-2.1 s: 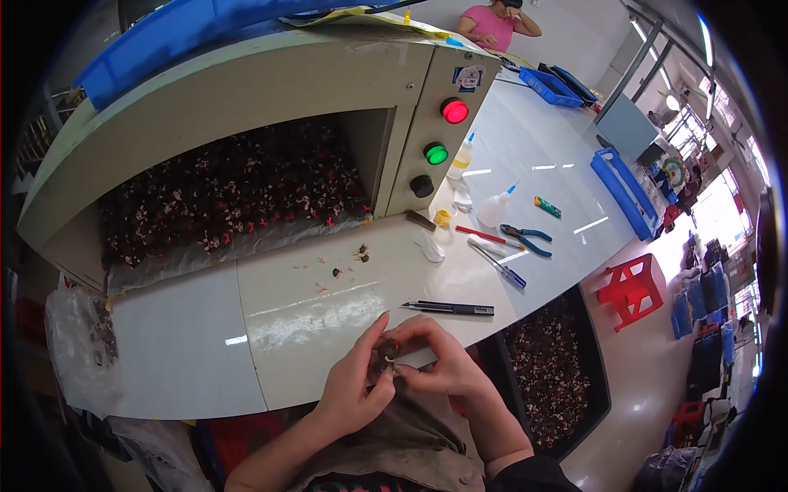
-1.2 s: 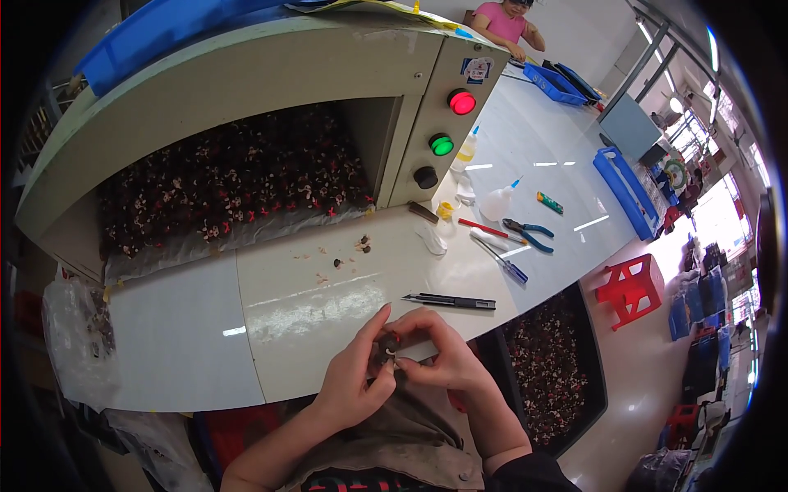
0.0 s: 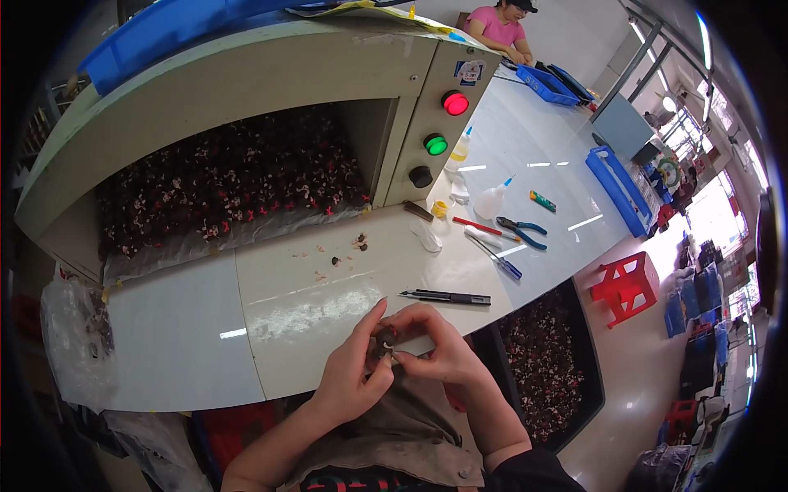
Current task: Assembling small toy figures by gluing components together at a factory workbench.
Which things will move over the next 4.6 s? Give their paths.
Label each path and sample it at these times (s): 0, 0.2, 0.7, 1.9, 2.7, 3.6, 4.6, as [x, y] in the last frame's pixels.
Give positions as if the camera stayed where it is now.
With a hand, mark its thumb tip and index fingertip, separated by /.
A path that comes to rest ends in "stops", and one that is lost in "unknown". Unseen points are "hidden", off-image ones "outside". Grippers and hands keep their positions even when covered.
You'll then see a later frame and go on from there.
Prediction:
small brown monkey toy figure with red bow: [383, 343] [378, 348] [352, 350] [360, 347] [357, 345] [360, 346] [360, 337]
left hand: [385, 361]/[379, 302] [379, 368]/[372, 309] [349, 367]/[343, 310] [365, 366]/[361, 321] [372, 364]/[354, 321] [375, 363]/[356, 329] [372, 355]/[354, 330]
right hand: [398, 359]/[395, 321] [393, 365]/[388, 328] [367, 364]/[363, 329] [390, 349]/[389, 337] [375, 357]/[375, 345] [377, 359]/[378, 346] [378, 343]/[380, 330]

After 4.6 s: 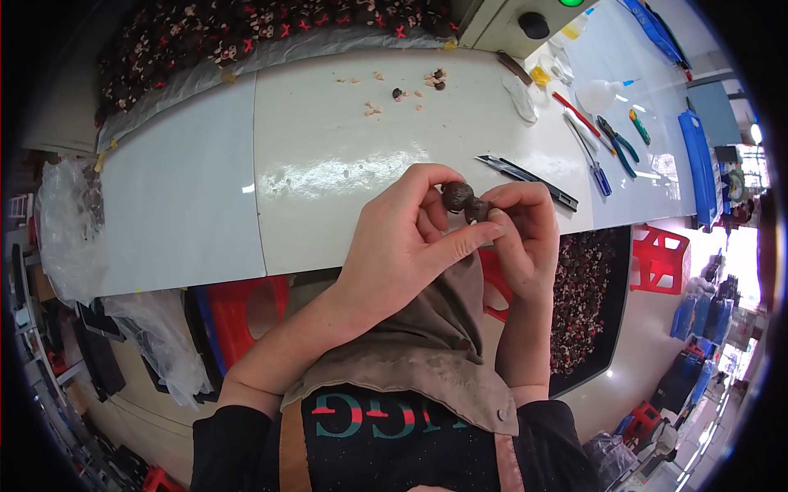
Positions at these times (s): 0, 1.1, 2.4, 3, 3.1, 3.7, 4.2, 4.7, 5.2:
small brown monkey toy figure with red bow: [464, 202] [425, 338] [418, 322] [415, 323] [414, 324] [430, 316] [490, 206] [471, 189] [480, 198]
white glue bottle with blue nozzle: [597, 95] [613, 89] [511, 345] [506, 343] [507, 346] [523, 340] [631, 100] [611, 99] [611, 99]
left hand: [482, 235]/[458, 189] [421, 361]/[450, 305] [422, 348]/[433, 290] [417, 348]/[429, 291] [418, 349]/[430, 293] [428, 343]/[445, 290] [487, 206]/[496, 191] [472, 172]/[477, 178] [479, 186]/[477, 182]
right hand: [487, 217]/[495, 199] [597, 87]/[608, 87] [491, 377]/[516, 332] [483, 375]/[513, 332] [483, 376]/[515, 334] [506, 372]/[533, 324] [620, 104]/[624, 100] [538, 181]/[532, 161] [506, 202]/[502, 193]

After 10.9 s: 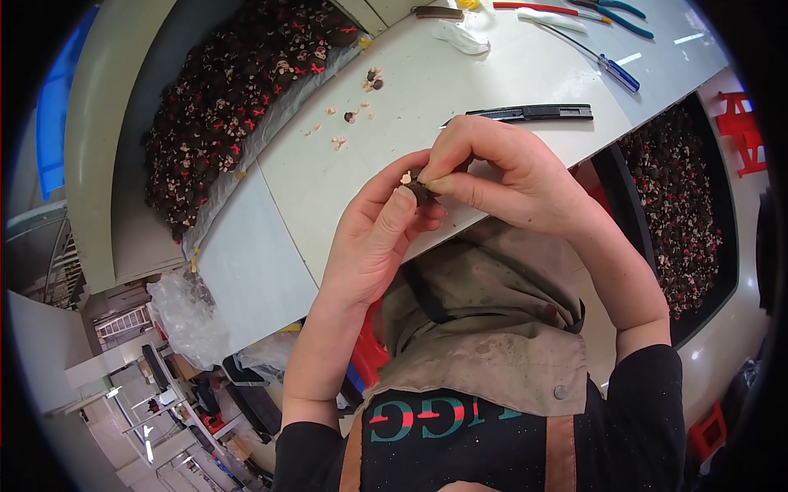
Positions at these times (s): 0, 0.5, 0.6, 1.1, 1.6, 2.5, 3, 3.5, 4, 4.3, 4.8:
small brown monkey toy figure with red bow: [416, 188] [415, 186] [413, 184] [401, 176] [412, 202] [460, 302] [454, 295] [448, 291] [455, 291] stops
left hand: [399, 188]/[422, 154] [398, 187]/[421, 152] [396, 186]/[420, 151] [382, 176]/[408, 143] [413, 211]/[408, 169] [452, 311]/[459, 278] [437, 298]/[461, 276] [436, 291]/[463, 273] [433, 292]/[468, 271] [434, 292]/[469, 272] [435, 284]/[471, 260]
right hand: [444, 187]/[439, 177] [444, 183]/[441, 175] [442, 181]/[436, 171] [425, 197]/[409, 151] [435, 215]/[413, 184] [473, 315]/[465, 287] [463, 307]/[456, 281] [466, 301]/[453, 290] [463, 304]/[469, 284] [462, 306]/[464, 282] [467, 301]/[468, 273]

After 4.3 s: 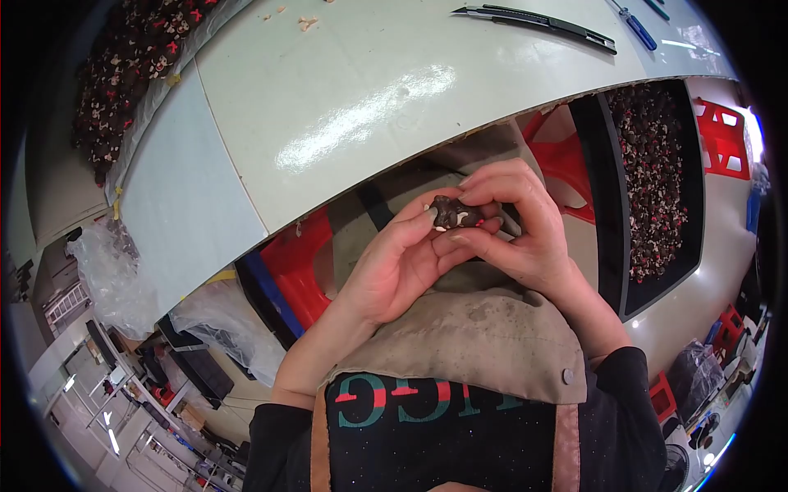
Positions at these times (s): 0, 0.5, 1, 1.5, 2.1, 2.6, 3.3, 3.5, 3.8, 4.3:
small brown monkey toy figure with red bow: [456, 214] [462, 207] [463, 253] [445, 239] [452, 236] [465, 237] [460, 235] [460, 234] stops
red-handled paintbrush: outside outside outside outside hidden [584, 224] [588, 213] [584, 212] [572, 211] [539, 231]
left hand: [426, 209]/[469, 188] [431, 196]/[473, 172] [451, 279]/[472, 214] [438, 270]/[453, 206] [453, 274]/[455, 200] [468, 275]/[469, 203] [465, 276]/[466, 205] [465, 272]/[465, 202] [469, 266]/[461, 201] [475, 272]/[465, 204]
right hand: [459, 231]/[470, 196] [467, 224]/[476, 184] [570, 134]/[560, 96] outside unknown

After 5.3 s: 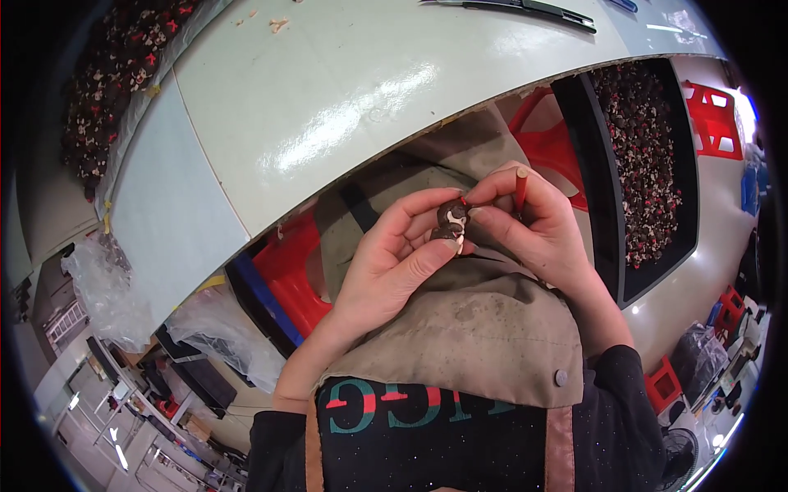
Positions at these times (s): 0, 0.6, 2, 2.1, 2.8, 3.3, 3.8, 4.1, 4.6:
small brown monkey toy figure with red bow: [452, 224] [449, 221] [442, 206] [438, 211] [435, 212] [441, 212] [436, 214] [431, 210] [438, 213]
red-handled paintbrush: [520, 194] [499, 215] [493, 192] [489, 195] [493, 189] [491, 202] [504, 185] [530, 196] [522, 219]
left hand: [450, 245]/[450, 192] [446, 236]/[455, 189] [414, 213]/[429, 159] [408, 206]/[430, 164] [411, 204]/[434, 170] [418, 203]/[435, 165] [411, 199]/[432, 167] [408, 202]/[435, 166] [416, 205]/[437, 162]
right hand: [483, 215]/[479, 200] [486, 221]/[474, 197] [456, 241]/[459, 180] [453, 243]/[456, 183] [469, 221]/[453, 185] [474, 215]/[457, 185] [474, 206]/[462, 179] [487, 218]/[489, 203] [468, 241]/[482, 216]

